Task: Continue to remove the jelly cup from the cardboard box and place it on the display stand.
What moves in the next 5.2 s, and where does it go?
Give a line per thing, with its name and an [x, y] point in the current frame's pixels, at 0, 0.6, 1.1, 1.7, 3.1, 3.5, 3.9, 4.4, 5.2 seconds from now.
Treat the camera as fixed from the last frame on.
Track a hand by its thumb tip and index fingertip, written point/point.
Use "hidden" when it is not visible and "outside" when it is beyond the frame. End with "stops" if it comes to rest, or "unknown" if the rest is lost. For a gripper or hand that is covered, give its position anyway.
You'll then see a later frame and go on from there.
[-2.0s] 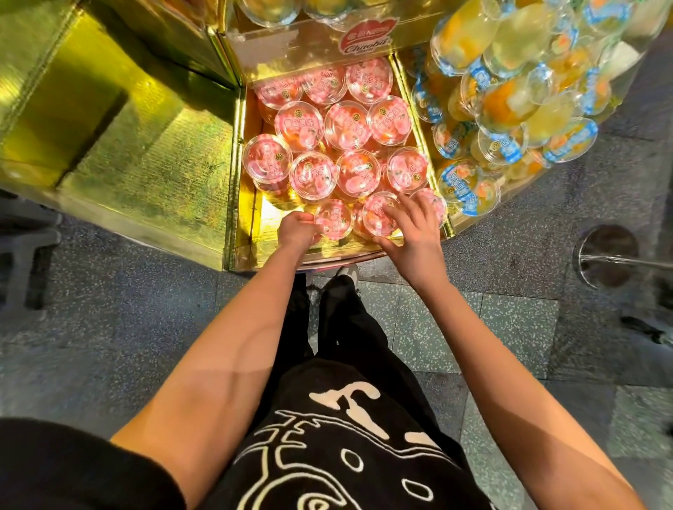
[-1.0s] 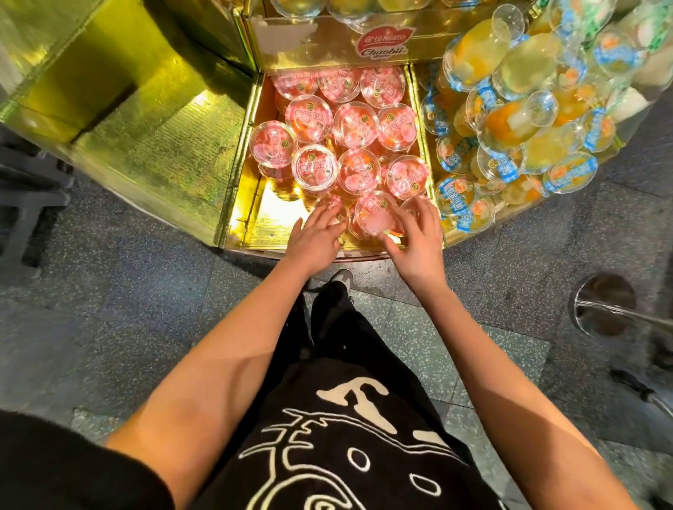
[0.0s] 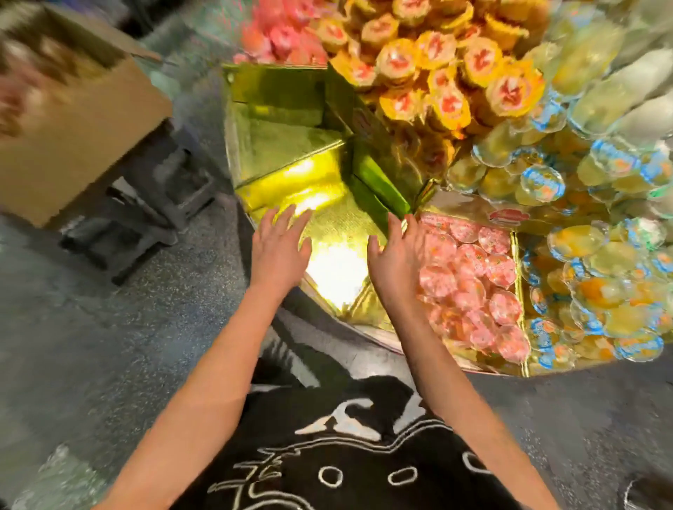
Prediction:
left hand: [306, 241]/[305, 213] [34, 168]/[14, 147] outside outside outside outside outside outside outside
right hand: [375, 237]/[392, 216] [110, 174]/[121, 152] [37, 85]/[43, 71] [7, 87]/[17, 79] outside outside outside outside outside

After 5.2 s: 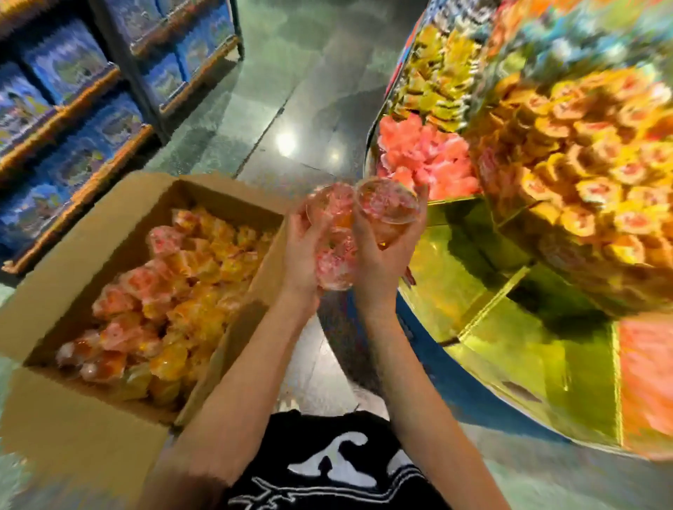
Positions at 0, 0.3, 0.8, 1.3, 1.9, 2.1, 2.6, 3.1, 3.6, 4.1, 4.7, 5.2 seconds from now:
pink-lidded jelly cup: [387, 204] [601, 293] outside outside outside outside outside outside outside outside outside outside
pink-lidded jelly cup: [331, 205] [519, 264] outside outside outside outside outside outside outside outside outside [658, 417]
pink-lidded jelly cup: [335, 261] [498, 318] outside outside outside outside outside outside outside outside outside [669, 403]
left hand: [335, 212]/[323, 201] [529, 283]/[516, 247] outside outside outside outside outside outside outside outside [664, 371]/outside [643, 365]/[658, 370]
right hand: [350, 206]/[411, 186] [599, 299]/[662, 295] outside outside outside outside outside outside outside outside outside [657, 436]/[655, 399]

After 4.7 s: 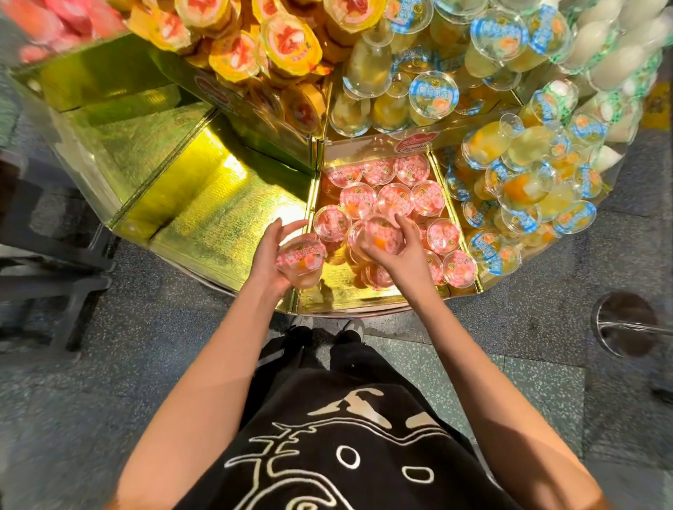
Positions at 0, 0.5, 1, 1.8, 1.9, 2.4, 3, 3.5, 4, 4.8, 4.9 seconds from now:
pink-lidded jelly cup: [380, 238] [336, 272] [339, 276] [345, 272] [347, 273] hidden hidden hidden hidden hidden hidden
pink-lidded jelly cup: [301, 258] [283, 256] [266, 264] [267, 273] [267, 276] [269, 273] [275, 270] [334, 283] [341, 271] [346, 271] [346, 268]
left hand: [281, 221]/[306, 226] [257, 218]/[274, 220] [244, 225]/[258, 227] [246, 234]/[260, 237] [246, 236]/[260, 239] [249, 235]/[264, 237] [258, 233]/[272, 236] [329, 245]/[342, 245] [293, 245]/[303, 242] [292, 243]/[300, 240] [297, 246]/[304, 244]
right hand: [358, 249]/[388, 218] [324, 292]/[343, 254] [333, 286]/[342, 264] [339, 288]/[325, 265] [343, 286]/[326, 262] [345, 275]/[336, 254] [341, 285]/[335, 253] [319, 306]/[336, 255] [331, 287]/[340, 252] [338, 294]/[349, 263] [340, 291]/[351, 262]

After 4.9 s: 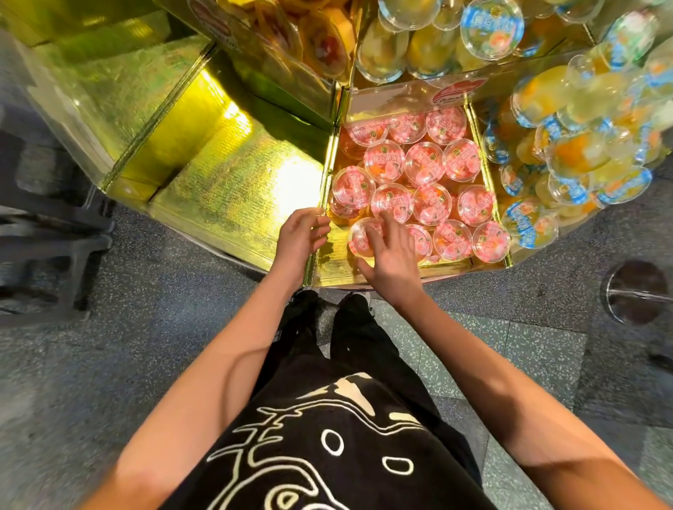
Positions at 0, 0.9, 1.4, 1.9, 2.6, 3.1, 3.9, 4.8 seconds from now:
left hand: [315, 215]/[323, 213] [241, 223]/[219, 190] [3, 250]/outside outside outside outside outside outside
right hand: [359, 264]/[371, 232] [319, 199]/[332, 157] [79, 221]/[70, 169] outside outside outside outside outside

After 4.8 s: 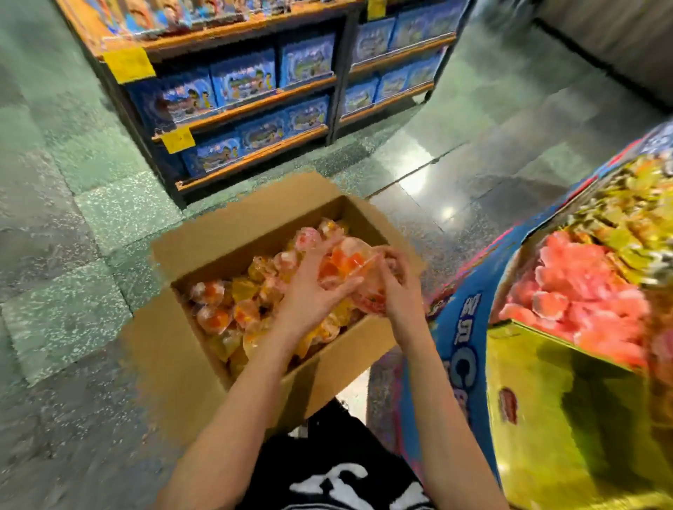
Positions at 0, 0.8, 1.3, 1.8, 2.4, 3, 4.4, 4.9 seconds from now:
pink-lidded jelly cup: [373, 288] outside outside outside outside outside outside outside
pair of pink-lidded jelly cups: [342, 264] outside outside outside outside outside outside outside
left hand: [360, 279]/[345, 238] outside outside outside outside outside outside outside
right hand: [377, 256]/[371, 248] outside outside outside outside outside outside outside

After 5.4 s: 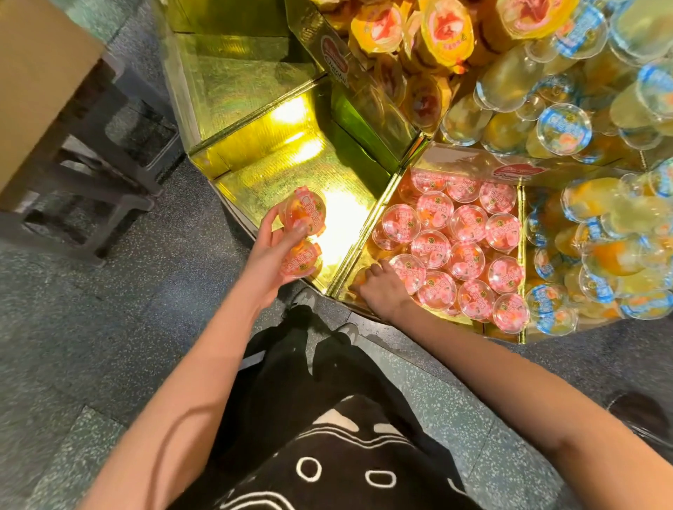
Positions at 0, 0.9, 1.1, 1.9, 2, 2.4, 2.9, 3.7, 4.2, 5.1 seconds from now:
pair of pink-lidded jelly cups: [301, 233] [293, 253] [294, 259] [281, 284] [284, 282] [288, 283] [290, 282] [298, 275] [297, 277] [355, 302]
left hand: [306, 228]/[285, 205] [297, 247]/[279, 229] [295, 256]/[277, 236] [288, 282]/[270, 260] [290, 279]/[271, 258] [296, 276]/[275, 258] [297, 278]/[278, 257] [301, 267]/[282, 249] [300, 271]/[284, 252] [377, 292]/[367, 267]
right hand: [368, 297]/[358, 284] [363, 289]/[348, 274] [367, 292]/[348, 277] [377, 280]/[345, 286] [376, 279]/[345, 285] [376, 277]/[343, 287] [368, 273]/[342, 275] [367, 292]/[361, 254] [355, 295]/[358, 256] [375, 321]/[388, 255]

